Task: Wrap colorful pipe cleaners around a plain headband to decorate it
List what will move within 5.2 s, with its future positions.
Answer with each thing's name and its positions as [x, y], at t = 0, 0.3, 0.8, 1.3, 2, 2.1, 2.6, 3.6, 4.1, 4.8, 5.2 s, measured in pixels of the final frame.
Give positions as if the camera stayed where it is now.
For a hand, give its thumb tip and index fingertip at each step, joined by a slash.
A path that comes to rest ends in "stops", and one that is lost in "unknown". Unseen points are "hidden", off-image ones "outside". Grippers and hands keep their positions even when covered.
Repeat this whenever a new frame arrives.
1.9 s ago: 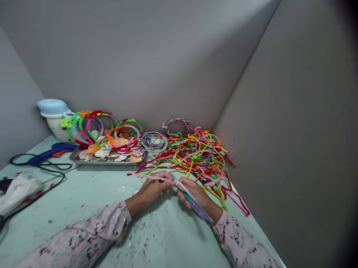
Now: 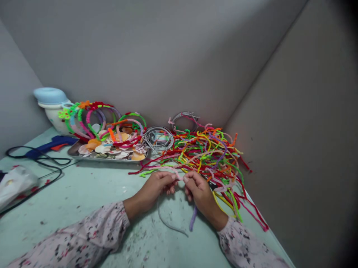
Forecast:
light pink pipe cleaner: [164, 169] [165, 169] [164, 169] [163, 168] [163, 163] [160, 165] [159, 174] [158, 185] [158, 191] [155, 193] [156, 202]
left hand: [177, 176]/[179, 185] [178, 177]/[178, 184] [178, 177]/[179, 185] [178, 179]/[179, 183] [177, 178]/[178, 183] [177, 178]/[178, 182] [176, 180]/[178, 180] [171, 183]/[179, 182] [176, 182]/[179, 183] [177, 177]/[176, 181] [180, 181]/[174, 187]

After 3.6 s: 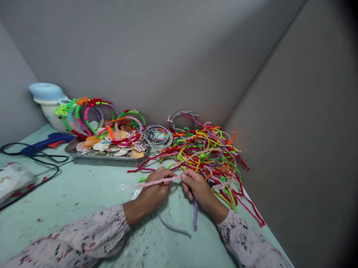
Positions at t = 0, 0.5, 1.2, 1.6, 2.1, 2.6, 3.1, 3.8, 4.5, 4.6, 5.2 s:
light pink pipe cleaner: [157, 182] [157, 188] [154, 190] [155, 199] [164, 211] stops
left hand: [170, 180]/[177, 179] [175, 179]/[178, 180] [176, 174]/[174, 178] [178, 177]/[173, 184] [177, 179]/[173, 184] [177, 179]/[173, 183] [175, 180]/[173, 184] stops

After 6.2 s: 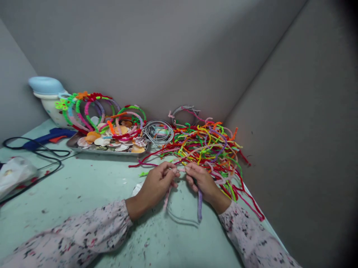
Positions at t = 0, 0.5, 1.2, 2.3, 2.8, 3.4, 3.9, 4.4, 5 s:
gray headband with purple and teal wrapping: [178, 170] [179, 166] [180, 167] [177, 177] [179, 177] [183, 165] [175, 171] stops
light pink pipe cleaner: [168, 192] [176, 188] [175, 168] [181, 177] [183, 177] [173, 164] [167, 167] [162, 161] [160, 158]
left hand: [177, 169]/[178, 170] [173, 165]/[177, 165] [175, 169]/[178, 168] [178, 178]/[179, 180] [179, 179]/[180, 179] [185, 188]/[187, 189] [180, 173]/[183, 178] [179, 174]/[180, 177] [177, 174]/[180, 177]

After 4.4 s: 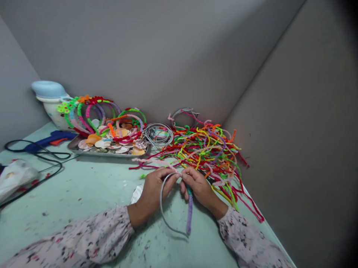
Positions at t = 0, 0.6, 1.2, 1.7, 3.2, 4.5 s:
light pink pipe cleaner: [162, 163] [160, 160] [164, 160] [164, 165] [165, 173] [166, 190]

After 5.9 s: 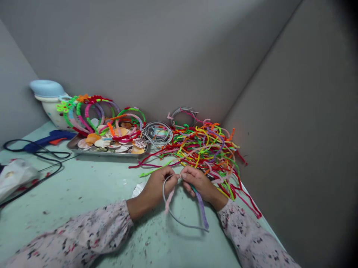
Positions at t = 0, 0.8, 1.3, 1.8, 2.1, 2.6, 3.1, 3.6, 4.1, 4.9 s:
gray headband with purple and teal wrapping: [174, 175] [174, 176] [175, 175] [175, 176] [175, 176] [175, 175] [177, 175] [178, 167] [176, 169] [171, 172]
light pink pipe cleaner: [171, 196] [170, 204] [171, 204] [171, 203] [179, 177] [179, 175] [180, 175] [174, 168] [167, 167] [163, 160]
left hand: [177, 176]/[175, 183] [175, 179]/[175, 183] [174, 178]/[176, 180] [173, 179]/[175, 181] [174, 178]/[176, 180] [173, 177]/[176, 177] [174, 177]/[176, 179] [175, 173]/[171, 168] [179, 175]/[179, 180] [176, 174]/[176, 177]
right hand: [182, 174]/[183, 179] [182, 174]/[184, 180] [184, 173]/[184, 178] [183, 173]/[185, 178] [184, 173]/[185, 177] [183, 172]/[185, 177] [184, 172]/[186, 177] [188, 167]/[188, 171] [187, 169]/[185, 172] [183, 173]/[182, 178]

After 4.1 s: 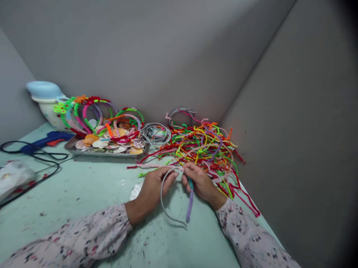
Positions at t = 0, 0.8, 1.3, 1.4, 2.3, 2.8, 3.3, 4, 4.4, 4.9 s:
light pink pipe cleaner: [166, 167] [161, 160] [168, 158] [171, 157] [178, 152] [176, 151] [176, 156] [177, 153] [177, 159] [178, 162]
left hand: [177, 174]/[178, 179] [175, 174]/[175, 176] [174, 172]/[176, 178] [173, 172]/[176, 177] [174, 167]/[175, 172] [177, 165]/[177, 170] [177, 166]/[176, 170] stops
right hand: [186, 168]/[184, 172] [181, 172]/[181, 177] [179, 173]/[180, 178] [179, 173]/[180, 178] [178, 171]/[179, 173] [179, 169]/[181, 173] [180, 170]/[182, 173] stops

